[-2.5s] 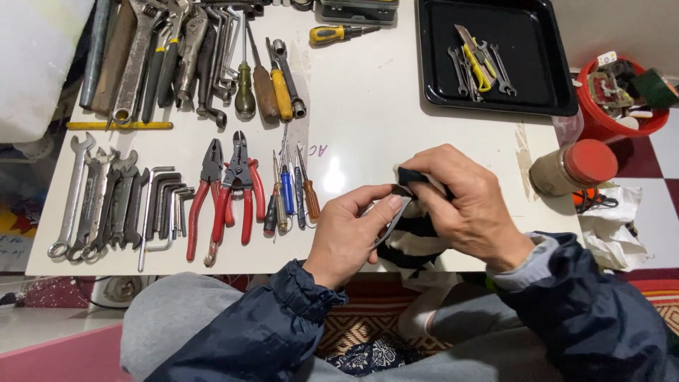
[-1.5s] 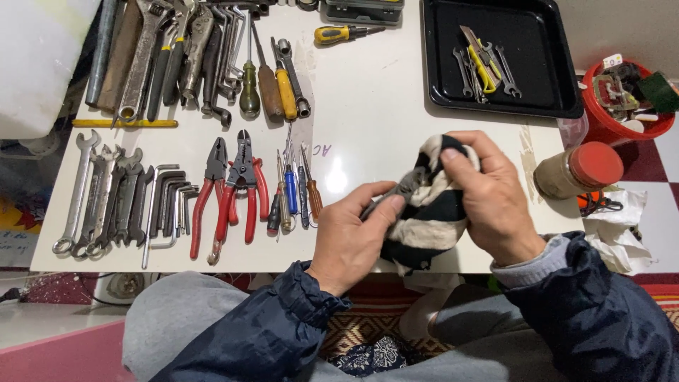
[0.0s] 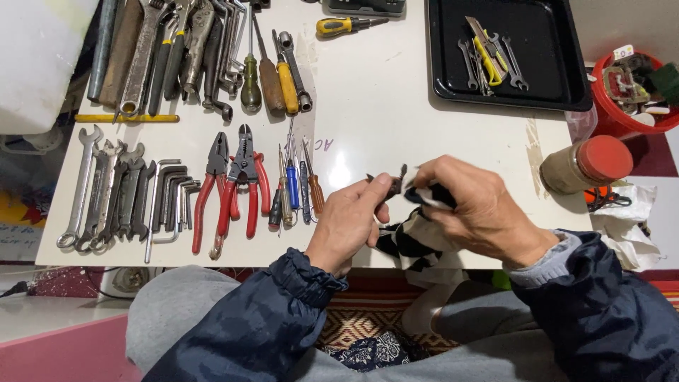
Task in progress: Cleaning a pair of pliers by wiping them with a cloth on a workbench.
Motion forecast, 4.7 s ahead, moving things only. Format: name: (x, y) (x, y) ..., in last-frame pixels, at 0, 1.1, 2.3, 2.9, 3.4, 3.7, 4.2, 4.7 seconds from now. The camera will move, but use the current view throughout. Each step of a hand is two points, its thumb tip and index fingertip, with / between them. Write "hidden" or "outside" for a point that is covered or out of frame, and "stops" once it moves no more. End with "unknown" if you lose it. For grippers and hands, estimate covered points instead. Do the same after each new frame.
dark metal slip-joint pliers: (393, 187) (373, 180) (375, 171) (377, 181) (367, 156) (354, 163) (383, 172) (384, 172)
black and white striped cloth: (421, 226) (400, 234) (415, 222) (430, 238) (423, 243) (401, 246) (401, 233) (418, 223)
left hand: (387, 169)/(394, 212) (362, 176)/(377, 189) (360, 165)/(375, 182) (367, 163)/(384, 173) (391, 169)/(370, 152) (371, 166)/(367, 157) (371, 148)/(397, 164) (372, 151)/(391, 158)
right hand: (422, 205)/(413, 185) (398, 173)/(381, 175) (423, 181)/(416, 168) (416, 219)/(400, 188) (410, 218)/(406, 178) (391, 225)/(380, 206) (405, 188)/(393, 157) (425, 189)/(414, 169)

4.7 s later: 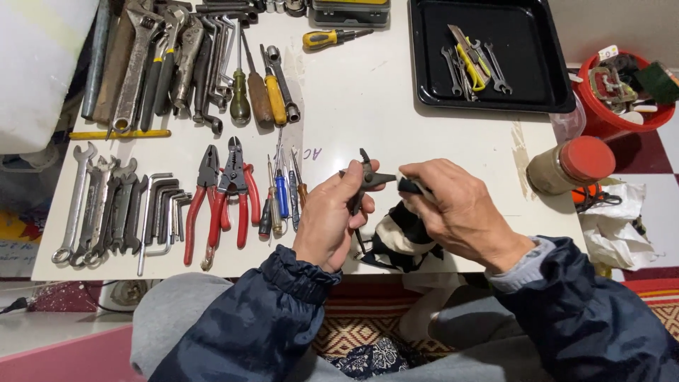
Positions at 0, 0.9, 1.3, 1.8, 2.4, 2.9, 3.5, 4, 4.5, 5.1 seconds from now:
dark metal slip-joint pliers: (368, 179) (348, 165) (359, 166) (354, 170) (358, 167) (357, 172) (351, 166) stops
black and white striped cloth: (403, 228) (394, 196) (381, 198) (385, 211) (391, 201) (381, 210) (392, 187) (406, 198) (396, 195) (394, 196)
left hand: (354, 159)/(375, 165) (334, 157)/(352, 151) (346, 163)/(360, 158) (342, 159)/(357, 158) (343, 159)/(362, 158) (343, 168)/(360, 169) (338, 157)/(357, 160) (327, 153)/(346, 155) stops
right hand: (408, 195)/(397, 176) (416, 158)/(414, 132) (392, 161)/(378, 150) (375, 184)/(361, 160) (410, 160)/(401, 141) (392, 168)/(369, 149) (413, 160)/(409, 125) (426, 174)/(425, 135) (427, 172)/(432, 166) (428, 206)/(428, 178)

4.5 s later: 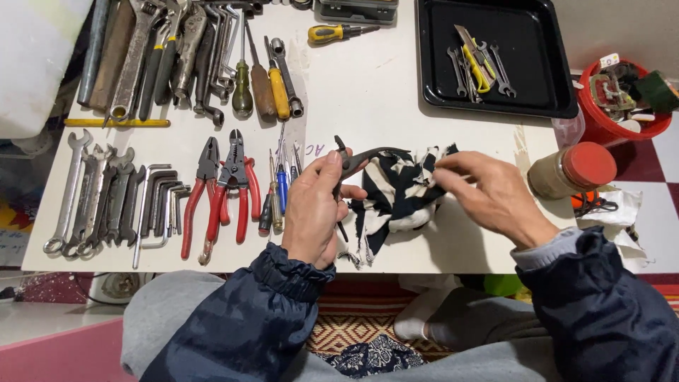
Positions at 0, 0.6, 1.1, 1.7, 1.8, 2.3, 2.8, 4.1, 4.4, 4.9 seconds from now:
dark metal slip-joint pliers: (349, 163) (353, 164) (351, 165) (370, 174) (376, 182) (409, 186) (392, 182) (372, 172) (371, 171) (388, 184)
black and white striped cloth: (400, 194) (397, 196) (419, 184) (403, 176) (399, 172) (416, 242) (427, 231) (409, 223) (433, 230) (414, 252)
left hand: (331, 153)/(348, 152) (333, 153)/(351, 153) (339, 152)/(356, 159) (357, 161)/(371, 165) (366, 166)/(377, 169) (397, 183)/(401, 176) (378, 167)/(386, 172) (358, 160)/(371, 169) (357, 156)/(369, 157) (376, 169)/(385, 171)
right hand: (433, 172)/(436, 167) (431, 206)/(432, 179) (460, 164)/(469, 172) (411, 186)/(416, 180) (392, 195)/(398, 176) (413, 193)/(417, 212) (428, 188)/(429, 209) (428, 183)/(433, 188) (429, 178)/(425, 192) (415, 189)/(419, 195)

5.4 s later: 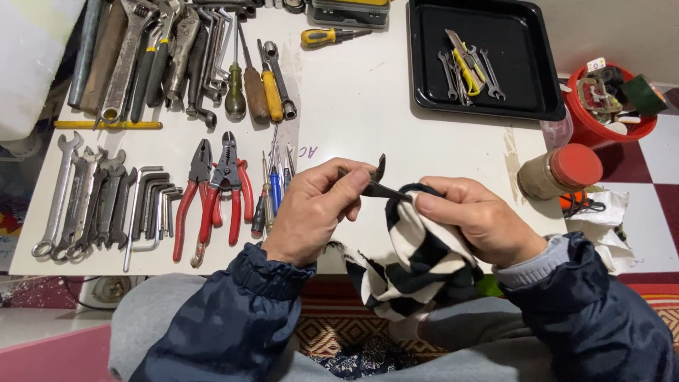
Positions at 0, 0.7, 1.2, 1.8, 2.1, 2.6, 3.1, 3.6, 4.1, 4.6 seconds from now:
dark metal slip-joint pliers: (376, 188) (354, 152) (342, 148) (371, 174) (364, 164) (353, 166) (368, 178) (369, 176) (370, 186) (377, 195)
black and white striped cloth: (417, 260) (405, 257) (399, 261) (395, 247) (412, 245) (422, 236) (396, 252) (383, 250) (379, 262) (386, 254)
left hand: (364, 169)/(377, 170) (376, 168)/(365, 164) (333, 148)/(355, 172) (374, 171)/(381, 193) (361, 161)/(374, 180) (350, 156)/(373, 171) (344, 168)/(384, 192) (343, 171)/(379, 197) (344, 170)/(388, 194) (348, 169)/(388, 217)
right hand: (412, 195)/(414, 215) (394, 201)/(400, 213) (389, 215)/(398, 221) (403, 187)/(396, 185) (404, 201)/(406, 200) (423, 178)/(411, 193) (378, 188)/(377, 173) (374, 195)/(374, 181) (361, 203)/(362, 199) (384, 176)/(379, 173)

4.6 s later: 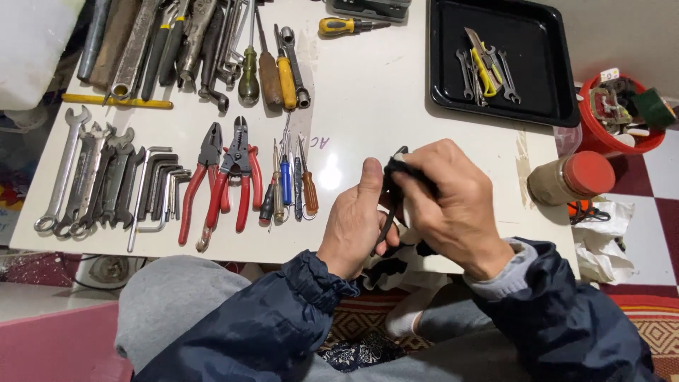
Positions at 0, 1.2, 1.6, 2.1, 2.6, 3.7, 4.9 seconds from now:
dark metal slip-joint pliers: (392, 189) (390, 186) (382, 182) (383, 182) (383, 184) (377, 190) (392, 179)
black and white striped cloth: (399, 249) (403, 248) (414, 222) (416, 222) (409, 230) (400, 244) (430, 202)
left hand: (366, 161)/(401, 212) (371, 160)/(403, 216) (357, 155)/(398, 190) (362, 155)/(398, 176) (364, 155)/(398, 193) (354, 156)/(400, 172) (410, 192)/(395, 165)
right hand: (401, 170)/(397, 166) (409, 165)/(405, 160) (420, 159)/(418, 148) (426, 161)/(420, 149) (405, 166)/(405, 150) (394, 173)/(390, 172) (449, 136)/(452, 120)

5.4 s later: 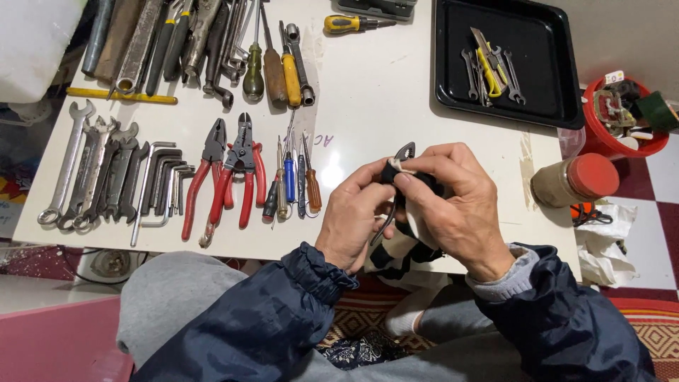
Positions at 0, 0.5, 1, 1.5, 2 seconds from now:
dark metal slip-joint pliers: (393, 187) (390, 187) (394, 171) (388, 192) (394, 188)
black and white striped cloth: (411, 236) (403, 245) (387, 253) (403, 250) (411, 238)
left hand: (391, 191)/(399, 163) (361, 154)/(395, 169) (360, 160)/(393, 171) (366, 162)/(395, 175) (370, 159)/(399, 175)
right hand: (400, 178)/(403, 164) (403, 167)/(401, 163) (383, 193)/(383, 188) (394, 173)/(398, 169) (411, 166)/(413, 158)

